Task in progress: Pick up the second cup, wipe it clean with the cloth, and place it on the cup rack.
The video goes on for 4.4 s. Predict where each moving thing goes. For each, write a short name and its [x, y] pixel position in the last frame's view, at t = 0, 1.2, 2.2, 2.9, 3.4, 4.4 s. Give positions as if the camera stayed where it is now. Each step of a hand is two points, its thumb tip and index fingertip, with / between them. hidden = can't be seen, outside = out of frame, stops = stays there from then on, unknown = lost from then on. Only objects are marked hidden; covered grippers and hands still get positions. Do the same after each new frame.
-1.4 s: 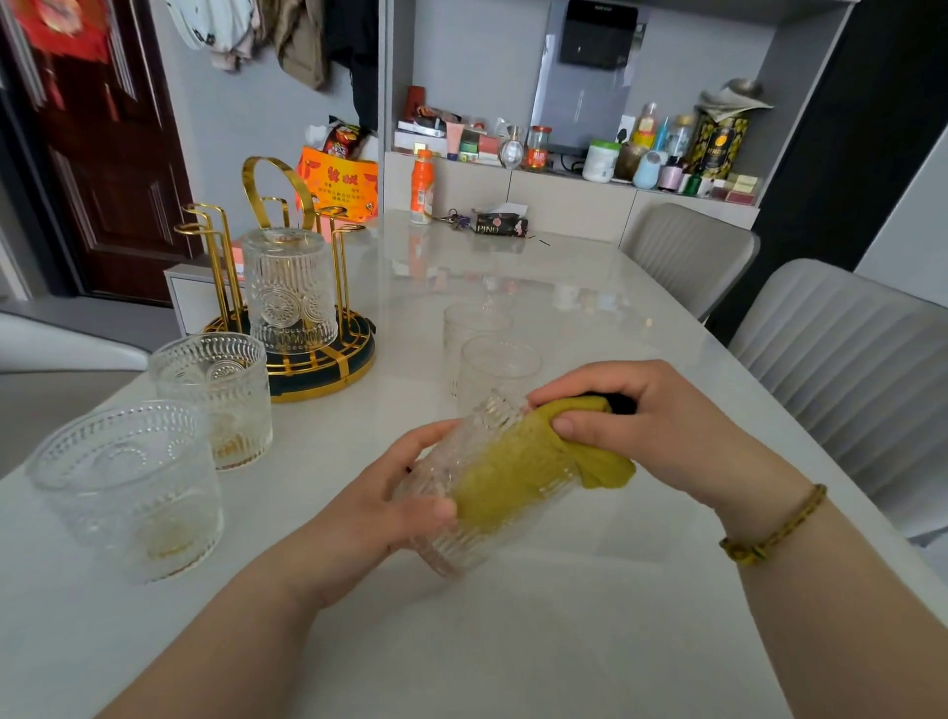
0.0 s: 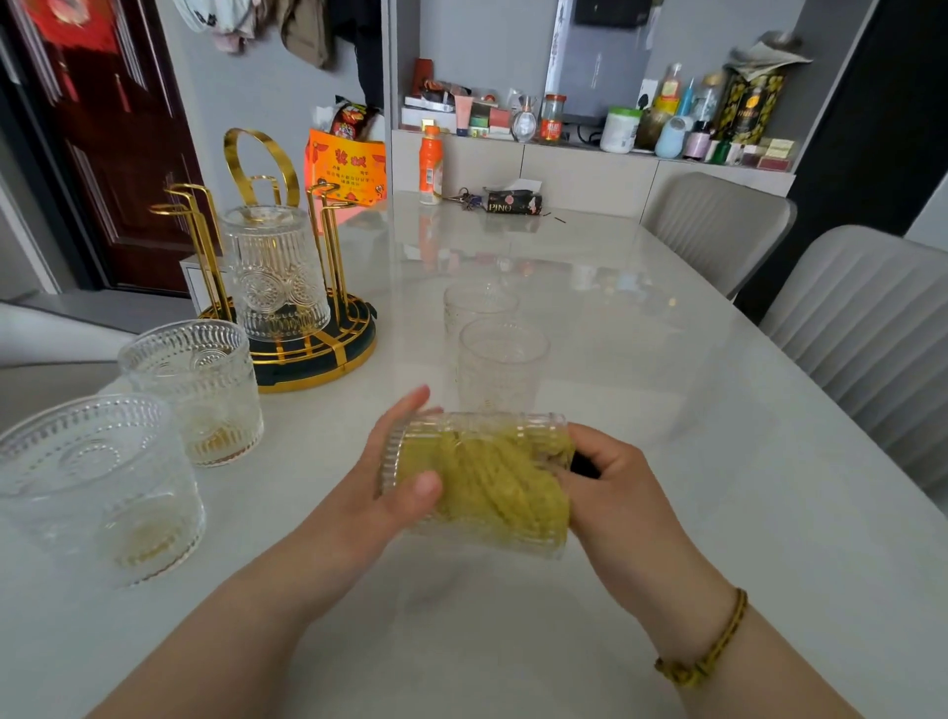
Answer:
yellow-green cloth with black loop: [492, 480] [481, 489] [462, 490] [478, 489] [489, 482] [493, 481]
left hand: [433, 518]/[449, 394] [440, 430]/[475, 423] [433, 474]/[477, 443] [441, 463]/[467, 442] [446, 524]/[455, 416] [420, 431]/[471, 440]
right hand: [502, 473]/[492, 452] [501, 489]/[476, 458] [512, 502]/[471, 432] [518, 523]/[471, 448] [507, 491]/[481, 455] [539, 495]/[515, 490]

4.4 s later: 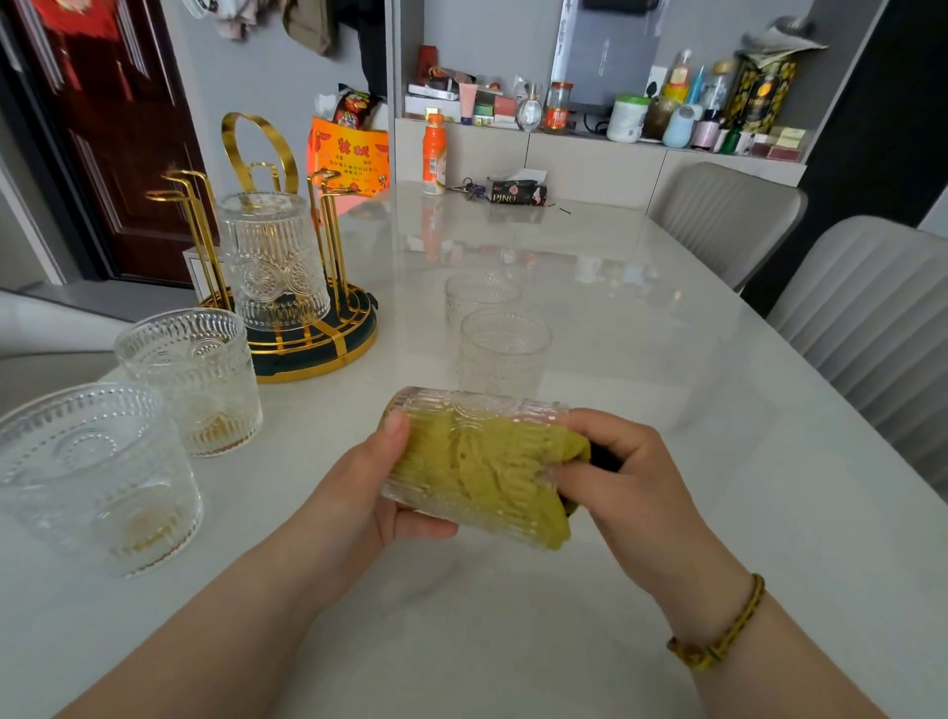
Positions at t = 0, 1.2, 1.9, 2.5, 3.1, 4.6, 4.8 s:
clear embossed glass cup: [474, 465] [436, 435] [461, 482] [467, 456] [485, 451] [469, 466] [480, 455]
yellow-green cloth with black loop: [492, 471] [556, 432] [548, 447] [546, 470] [546, 480] [557, 442] [554, 470]
left hand: [417, 419]/[470, 430] [403, 425]/[448, 409] [440, 404]/[482, 451] [436, 434]/[461, 397] [437, 439]/[468, 416] [448, 397]/[485, 429] [439, 469]/[463, 396]
right hand: [539, 486]/[514, 481] [561, 428]/[560, 361] [502, 443]/[519, 400] [503, 433]/[505, 413] [503, 437]/[503, 416] [508, 430]/[534, 390] [514, 434]/[514, 416]

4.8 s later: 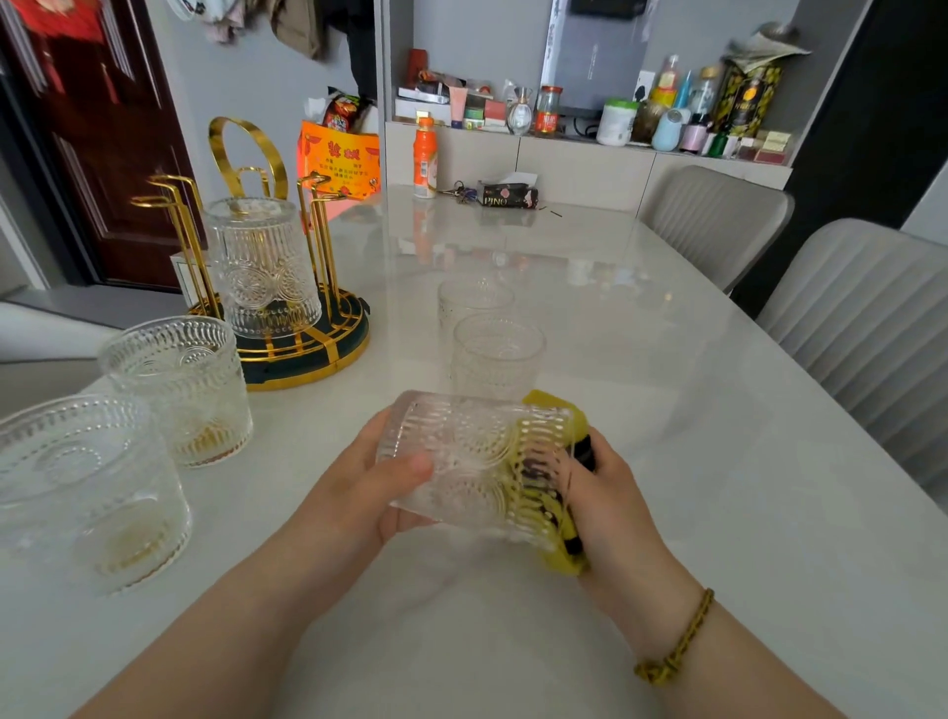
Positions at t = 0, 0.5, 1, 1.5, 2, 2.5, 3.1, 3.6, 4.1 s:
clear embossed glass cup: [477, 464] [459, 466] [414, 398] [444, 420] [439, 404] [438, 404] [409, 392] [418, 396] [413, 399]
yellow-green cloth with black loop: [551, 477] [538, 485] [500, 474] [543, 463] [478, 543] [494, 525] [476, 539] [479, 528] [484, 511]
left hand: [436, 479]/[458, 404] [439, 454]/[457, 418] [387, 425]/[416, 351] [483, 507]/[444, 419] [515, 505]/[453, 395] [516, 487]/[451, 404] [480, 475]/[433, 380] [502, 482]/[440, 386] [482, 480]/[429, 381]
right hand: [510, 441]/[510, 423] [502, 441]/[498, 424] [539, 430]/[487, 416] [538, 439]/[541, 403] [472, 478]/[453, 450] [490, 464]/[461, 436] [482, 491]/[448, 458] [481, 492]/[453, 454] [482, 482]/[466, 449]

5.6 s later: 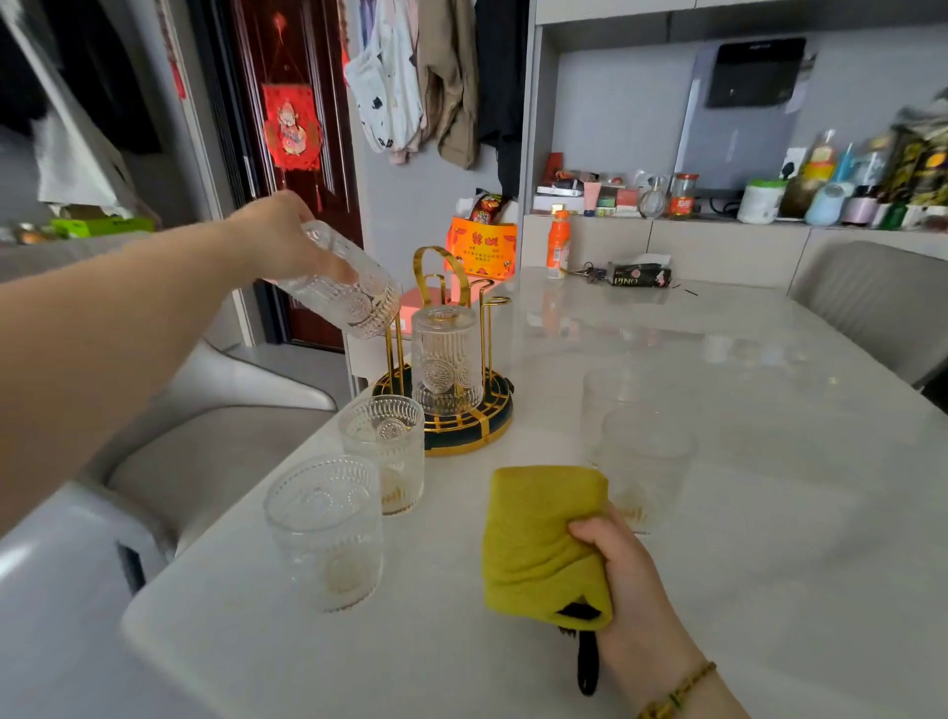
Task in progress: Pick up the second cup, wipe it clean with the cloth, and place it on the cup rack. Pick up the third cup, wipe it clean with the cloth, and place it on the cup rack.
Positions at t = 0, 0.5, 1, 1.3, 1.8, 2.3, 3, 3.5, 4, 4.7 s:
clear embossed glass cup: [338, 282] [370, 322] [375, 344] stops
clear embossed glass cup: [329, 532] [329, 532] [329, 532] [329, 532] [329, 532] [340, 538] [519, 472] [538, 495] [546, 502] [503, 471]
yellow-green cloth with black loop: [545, 544] [541, 549] [538, 545] [536, 545] [539, 558] [546, 554] [589, 507] [608, 518] [623, 518] [575, 546]
left hand: [365, 275]/[313, 219] [393, 310]/[355, 251] [398, 328]/[386, 292] [381, 297]/[373, 268] [324, 492]/[275, 434] [379, 582]/[311, 497] [540, 493]/[518, 449] [544, 505]/[559, 484] [560, 532]/[566, 489] [510, 478]/[527, 464]
right hand: [555, 525]/[540, 487] [550, 529]/[543, 498] [550, 526]/[542, 497] [544, 512]/[541, 495] [545, 522]/[542, 503] [547, 521]/[543, 506] [575, 515]/[581, 456] [586, 511]/[594, 472] [590, 493]/[605, 471] [550, 536]/[549, 496]

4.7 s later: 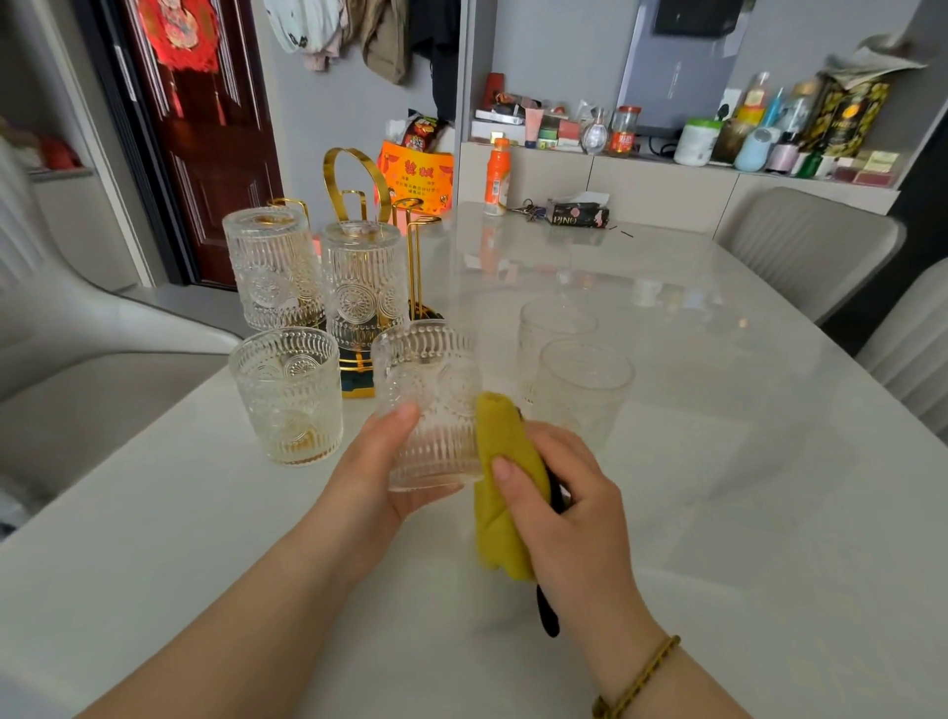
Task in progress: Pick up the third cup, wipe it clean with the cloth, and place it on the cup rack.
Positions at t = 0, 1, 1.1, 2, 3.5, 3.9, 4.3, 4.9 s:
clear embossed glass cup: [430, 406] [471, 406] [468, 416] [452, 401] [472, 415] [465, 414] [438, 395] [465, 397]
yellow-green cloth with black loop: [508, 483] [529, 451] [522, 456] [527, 464] [554, 443] [526, 450] [504, 483] [523, 466]
left hand: [436, 412]/[458, 400] [459, 406]/[462, 417] [482, 452]/[465, 426] [459, 433]/[481, 403] [477, 460]/[501, 420] [476, 456]/[489, 420] [438, 440]/[469, 415] [444, 395]/[468, 407]
right hand: [480, 474]/[480, 430] [506, 466]/[513, 399] [503, 468]/[515, 381] [501, 443]/[502, 423] [534, 434]/[532, 390] [509, 459]/[508, 379] [482, 474]/[478, 418] [506, 452]/[517, 401]

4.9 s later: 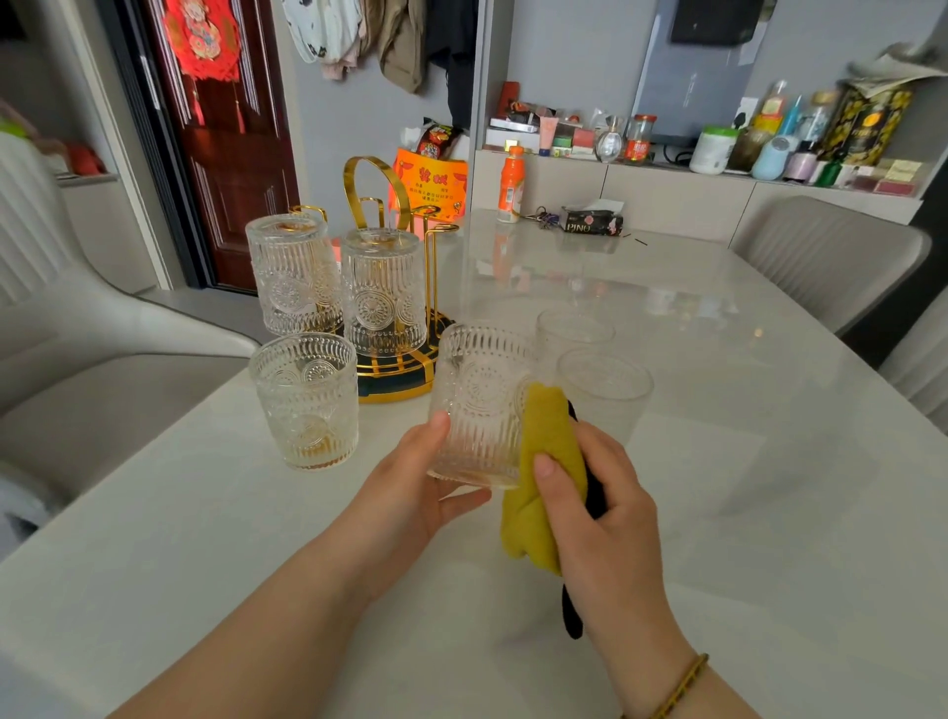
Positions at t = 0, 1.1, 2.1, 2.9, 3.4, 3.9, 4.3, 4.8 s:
clear embossed glass cup: [483, 406] [493, 437] [462, 411] [469, 421] [453, 404] [473, 414] stops
yellow-green cloth with black loop: [542, 477] [574, 457] [531, 485] [526, 479] [525, 492] [528, 473] [541, 481] [539, 487]
left hand: [462, 404]/[485, 416] [509, 477]/[526, 454] [473, 444]/[498, 436] [507, 459]/[494, 419] [442, 424]/[485, 424] [492, 459]/[495, 425] [476, 456]/[498, 422] [477, 445]/[489, 414]
right hand: [525, 464]/[536, 411] [549, 449]/[559, 388] [507, 480]/[514, 417] [505, 483]/[509, 399] [506, 477]/[505, 427] [516, 476]/[526, 396] [519, 471]/[527, 413] [513, 474]/[513, 420]

